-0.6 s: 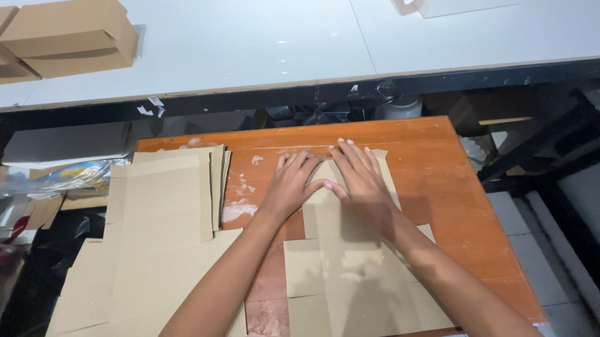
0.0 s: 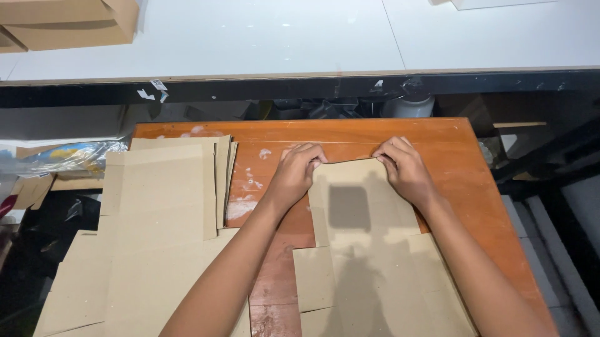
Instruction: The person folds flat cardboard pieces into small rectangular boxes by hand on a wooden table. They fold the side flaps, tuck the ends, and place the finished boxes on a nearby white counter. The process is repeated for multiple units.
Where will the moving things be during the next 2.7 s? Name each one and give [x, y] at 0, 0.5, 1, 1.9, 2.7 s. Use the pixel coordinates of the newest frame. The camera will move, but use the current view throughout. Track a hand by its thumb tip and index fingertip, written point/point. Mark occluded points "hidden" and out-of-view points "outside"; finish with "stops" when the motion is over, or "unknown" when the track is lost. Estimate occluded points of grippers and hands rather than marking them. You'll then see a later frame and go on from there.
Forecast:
left hand: [317, 163]/[324, 165] [326, 181]/[321, 178] [320, 183]/[320, 174] [333, 188]/[320, 164] [361, 302]/[353, 249]
right hand: [377, 159]/[373, 158] [384, 178]/[379, 172] [344, 189]/[350, 164] [380, 182]/[378, 163] [365, 153]/[358, 152]

